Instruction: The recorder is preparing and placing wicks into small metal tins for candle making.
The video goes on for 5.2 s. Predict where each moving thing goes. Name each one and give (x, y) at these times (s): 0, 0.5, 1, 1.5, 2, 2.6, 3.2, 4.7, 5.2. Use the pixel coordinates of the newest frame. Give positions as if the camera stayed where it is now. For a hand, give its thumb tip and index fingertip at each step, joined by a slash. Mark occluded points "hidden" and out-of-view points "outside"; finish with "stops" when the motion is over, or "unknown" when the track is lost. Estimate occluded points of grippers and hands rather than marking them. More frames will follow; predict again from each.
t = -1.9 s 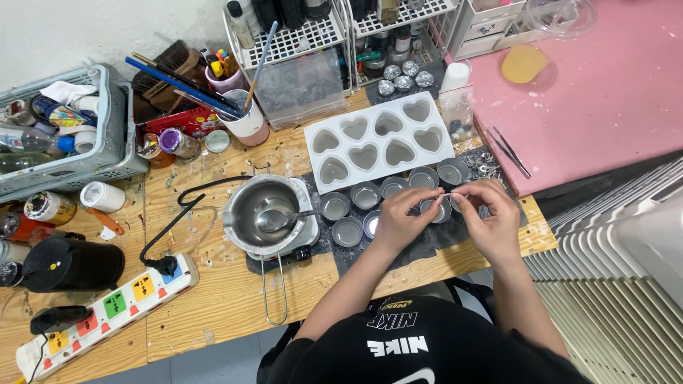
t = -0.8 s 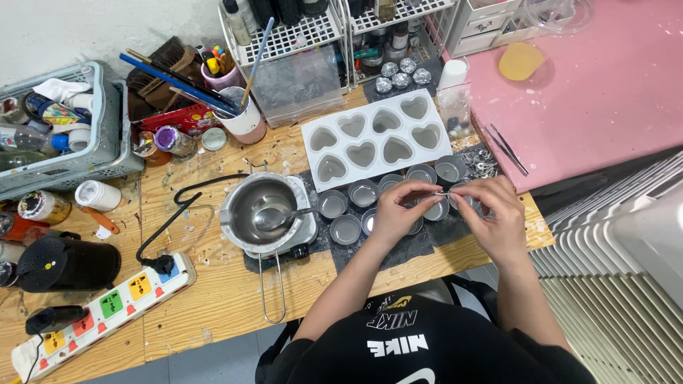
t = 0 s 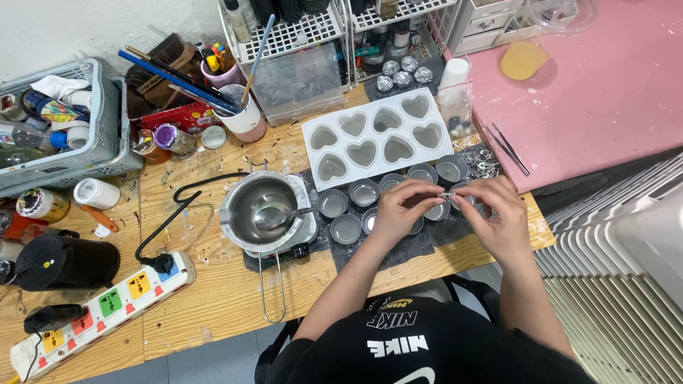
short candle wick with metal tab: (446, 195) (447, 193) (444, 186) (434, 177) hidden hidden hidden (421, 178) (421, 178)
left hand: (438, 202)/(439, 190) (440, 201)/(441, 191) (433, 196)/(437, 184) (404, 178)/(406, 168) (407, 190)/(408, 176) (410, 192)/(411, 175) (409, 193)/(410, 175) (419, 192)/(422, 177) (454, 223)/(459, 210)
right hand: (455, 199)/(457, 192) (455, 195)/(457, 191) (453, 188)/(454, 182) (445, 180)/(447, 173) (424, 180)/(426, 176) (423, 180)/(422, 174) (422, 178)/(423, 174) (494, 193)/(500, 180) (488, 187)/(494, 180)

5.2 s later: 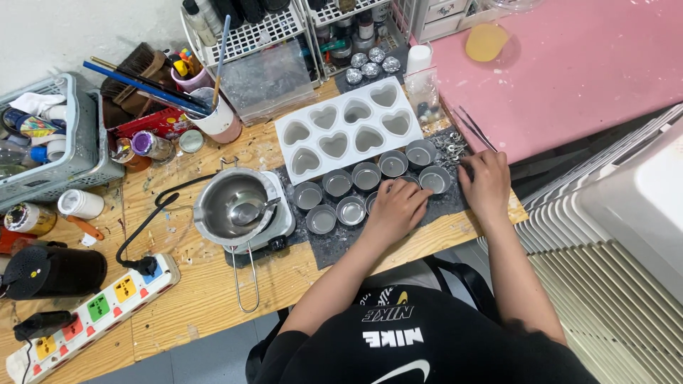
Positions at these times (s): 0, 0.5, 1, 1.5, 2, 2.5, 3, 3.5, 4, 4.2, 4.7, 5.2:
short candle wick with metal tab: hidden hidden hidden (467, 164) (451, 177) (413, 179) (384, 177) (376, 177) (378, 180) (377, 177) (379, 179) (382, 182)
left hand: (425, 206)/(429, 193) (427, 208)/(431, 195) (447, 195)/(448, 184) (448, 189)/(449, 177) (450, 183)/(454, 167) (405, 183)/(410, 172) (379, 186)/(378, 174) (373, 185)/(371, 175) (374, 186)/(373, 179) stops
right hand: (460, 169)/(464, 161) (461, 167)/(466, 162) (462, 167)/(468, 155) (465, 170)/(469, 160) (453, 184)/(458, 173) (419, 186)/(418, 180) (394, 183)/(394, 176) (380, 190)/(380, 175) (388, 188)/(383, 184) (384, 188)/(381, 184) (385, 190)/(385, 186) (387, 193)/(388, 183)

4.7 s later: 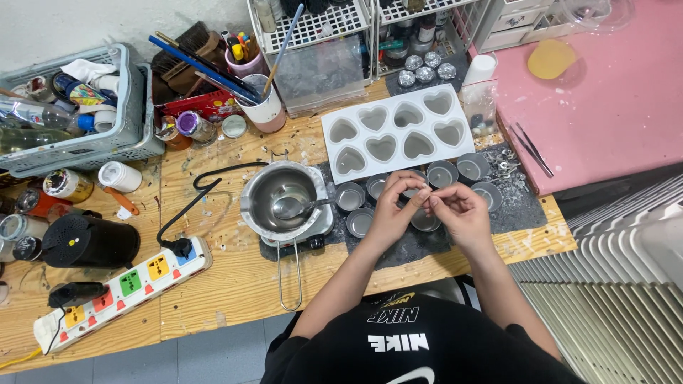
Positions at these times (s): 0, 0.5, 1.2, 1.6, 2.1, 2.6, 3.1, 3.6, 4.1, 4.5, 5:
short candle wick with metal tab: (430, 190) (434, 193) (438, 196) (439, 198) (434, 191) (414, 182) stops
left hand: (426, 195)/(423, 189) (428, 197)/(428, 192) (435, 207)/(436, 189) (435, 206)/(435, 191) (427, 202)/(426, 184) (407, 199)/(405, 175) (408, 201)/(405, 174) (408, 201)/(406, 175) (408, 201)/(405, 179) (410, 201)/(406, 181) (415, 201)/(411, 179)
right hand: (434, 201)/(434, 197) (437, 206)/(439, 195) (446, 201)/(446, 191) (444, 204)/(446, 194) (444, 197)/(442, 188) (421, 187)/(417, 181) (418, 188)/(414, 181) (416, 184)/(417, 181) (417, 184)/(418, 180) (416, 183)/(418, 179) (492, 159)/(486, 154)

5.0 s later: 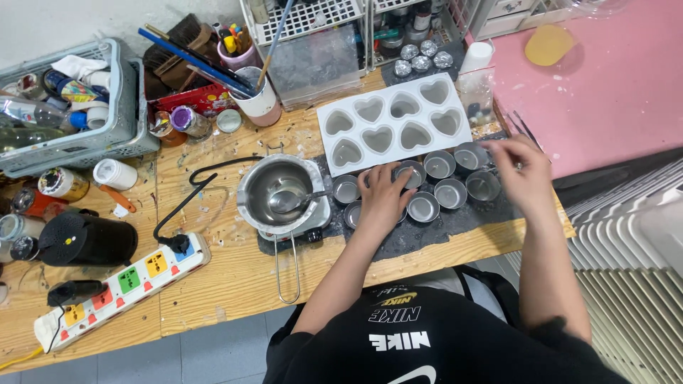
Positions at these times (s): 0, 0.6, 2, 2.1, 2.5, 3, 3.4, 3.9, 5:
short candle wick with metal tab: hidden hidden hidden (509, 167) (509, 167) (528, 169) (525, 172) (507, 194) (437, 200)
left hand: (414, 193)/(410, 170) (410, 179)/(408, 173) (416, 176)/(412, 170) (416, 177)/(413, 172) (419, 178)/(415, 168) (458, 188)/(456, 172) (489, 193)/(488, 177) (499, 203)/(500, 190) (420, 205)/(417, 188)
right hand: (491, 148)/(485, 143) (543, 169)/(543, 167) (511, 177)/(516, 161) (507, 174)/(511, 161) (509, 171)/(513, 167) (531, 171)/(535, 172) (528, 177)/(531, 176) (515, 199)/(519, 196) (445, 204)/(448, 195)

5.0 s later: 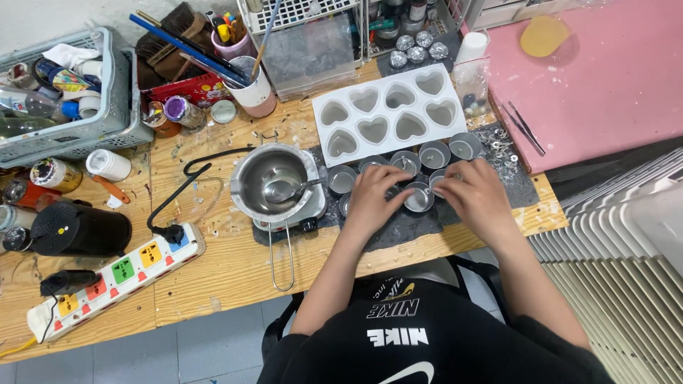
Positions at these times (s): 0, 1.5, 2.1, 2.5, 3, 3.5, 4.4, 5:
short candle wick with metal tab: (429, 190) (410, 195) (416, 197) stops
short candle wick with metal tab: hidden hidden hidden hidden hidden hidden (509, 171) (506, 184)
left hand: (412, 195)/(409, 178) (419, 218)/(410, 177) (420, 217)/(410, 180) (417, 216)/(412, 192) (414, 214)/(413, 190) (445, 214)/(445, 199) (501, 191)/(493, 164) (497, 190)/(505, 177)
right hand: (437, 194)/(439, 185) (418, 204)/(415, 196) (424, 199)/(421, 190) (433, 214)/(435, 190) (426, 216)/(434, 197) (526, 169)/(534, 159) (512, 174)/(519, 166) (510, 187)/(511, 178)

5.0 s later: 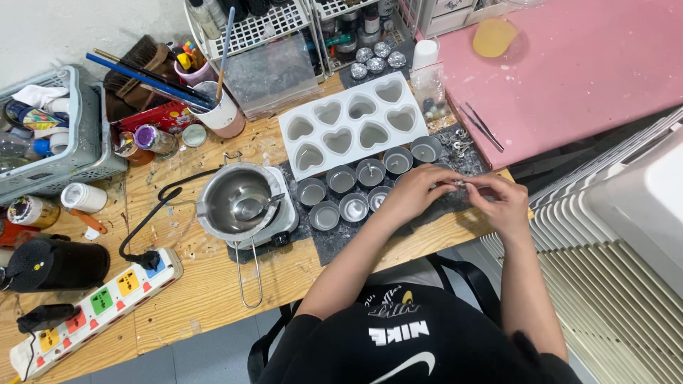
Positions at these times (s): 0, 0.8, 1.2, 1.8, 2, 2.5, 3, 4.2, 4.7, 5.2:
short candle wick with metal tab: (462, 183) (459, 188) (450, 185) (446, 198) (432, 187) (410, 197) (387, 197) (355, 209) stops
left hand: (454, 190)/(460, 176) (449, 193)/(454, 185) (446, 184)/(446, 181) (441, 190)/(445, 196) (432, 181)/(439, 186) (405, 182)/(410, 178) (379, 202)/(379, 189) (364, 223)/(340, 200) (367, 224)/(345, 199) (365, 223)/(348, 203)
right hand: (467, 186)/(467, 177) (467, 183)/(464, 183) (456, 190)/(458, 186) (451, 205)/(456, 204) (471, 207)/(475, 204) (438, 187)/(440, 176) (393, 202)/(393, 196) (363, 211)/(358, 204) stops

